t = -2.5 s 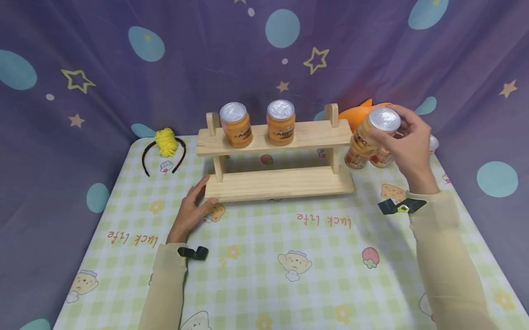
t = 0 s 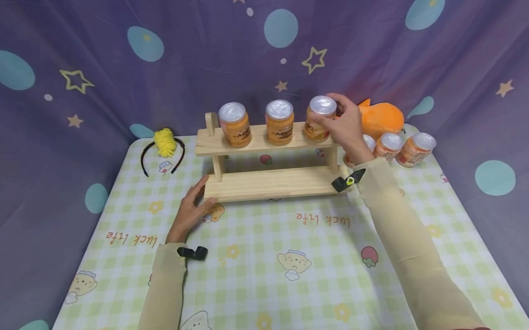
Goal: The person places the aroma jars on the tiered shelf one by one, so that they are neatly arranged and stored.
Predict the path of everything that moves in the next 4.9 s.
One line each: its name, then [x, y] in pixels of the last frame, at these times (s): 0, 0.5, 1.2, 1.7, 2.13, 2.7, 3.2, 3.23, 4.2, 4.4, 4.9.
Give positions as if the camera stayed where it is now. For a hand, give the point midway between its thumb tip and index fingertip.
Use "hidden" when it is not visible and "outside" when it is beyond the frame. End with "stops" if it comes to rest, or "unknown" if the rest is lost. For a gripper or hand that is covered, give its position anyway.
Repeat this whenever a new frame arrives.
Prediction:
right hand: [310, 106] [314, 105] [351, 100] [380, 102] [406, 109] [421, 121] [423, 130] [423, 131] [417, 139] stops

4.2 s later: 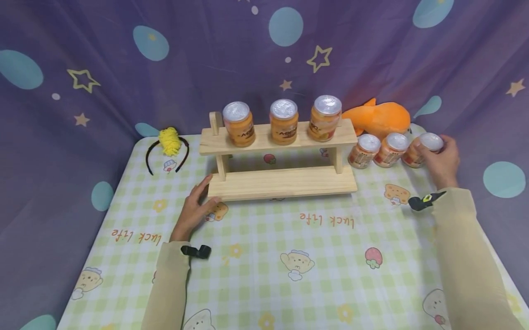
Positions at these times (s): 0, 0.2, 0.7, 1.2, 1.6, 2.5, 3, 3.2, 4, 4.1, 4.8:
orange aroma jar with silver lid: [422, 150] [422, 150] [422, 150] [426, 152] [433, 152] [435, 147] [421, 148] [415, 150] [384, 154] [377, 155] [335, 158]
right hand: [423, 139] [422, 140] [420, 140] [425, 141] [433, 142] [434, 136] [421, 137] [415, 138] [380, 144] [374, 145] [330, 150]

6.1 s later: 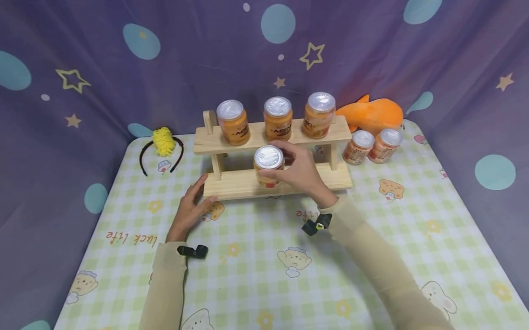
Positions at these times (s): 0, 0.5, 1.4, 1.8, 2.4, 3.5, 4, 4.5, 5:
orange aroma jar with silver lid: [269, 166] [253, 168] [237, 173] stops
right hand: [258, 159] [243, 162] [224, 167] [223, 168] [231, 166] [268, 159] [290, 158] [319, 156] [350, 148]

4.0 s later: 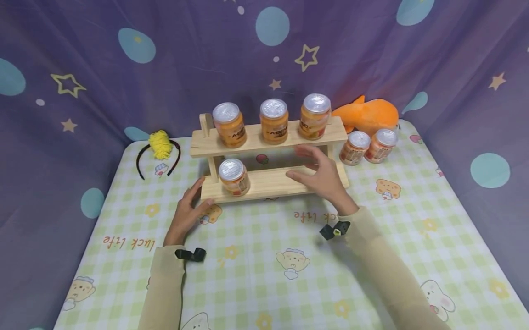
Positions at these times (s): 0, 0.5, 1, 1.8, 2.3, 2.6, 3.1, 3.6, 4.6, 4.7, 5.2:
orange aroma jar with silver lid: [380, 146] [380, 146] [380, 146] [380, 146] [380, 146] [380, 147] [381, 146] [382, 146] [392, 143] stops
right hand: [286, 159] [316, 157] [346, 149] [383, 134] [385, 134] [384, 136] [378, 135] [376, 135] [389, 130] stops

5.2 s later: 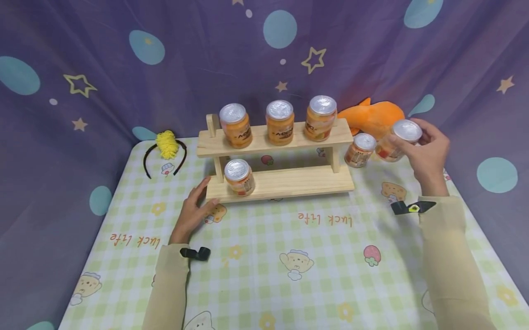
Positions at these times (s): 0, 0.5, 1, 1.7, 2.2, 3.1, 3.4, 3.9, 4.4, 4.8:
orange aroma jar with silver lid: [398, 141] [385, 143] [370, 147] [342, 151] [322, 157] [291, 165] [286, 168] [283, 171] stops
right hand: [393, 129] [378, 132] [364, 136] [335, 142] [313, 147] [281, 157] [276, 159] [272, 163] [273, 163] [285, 160]

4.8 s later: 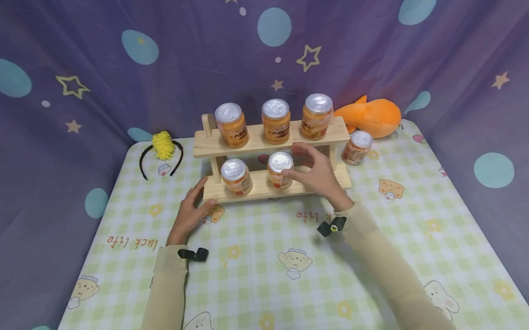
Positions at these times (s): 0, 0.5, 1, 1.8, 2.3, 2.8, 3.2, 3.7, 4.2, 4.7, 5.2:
orange aroma jar with silver lid: [357, 148] [357, 148] [357, 148] [357, 149] [357, 148] [357, 148] [361, 148] [371, 145] [376, 143] [366, 146] [348, 151]
right hand: [282, 159] [320, 144] [360, 127] [357, 133] [351, 138] [351, 139] [354, 137] [365, 135] [370, 132] [360, 136] [342, 142]

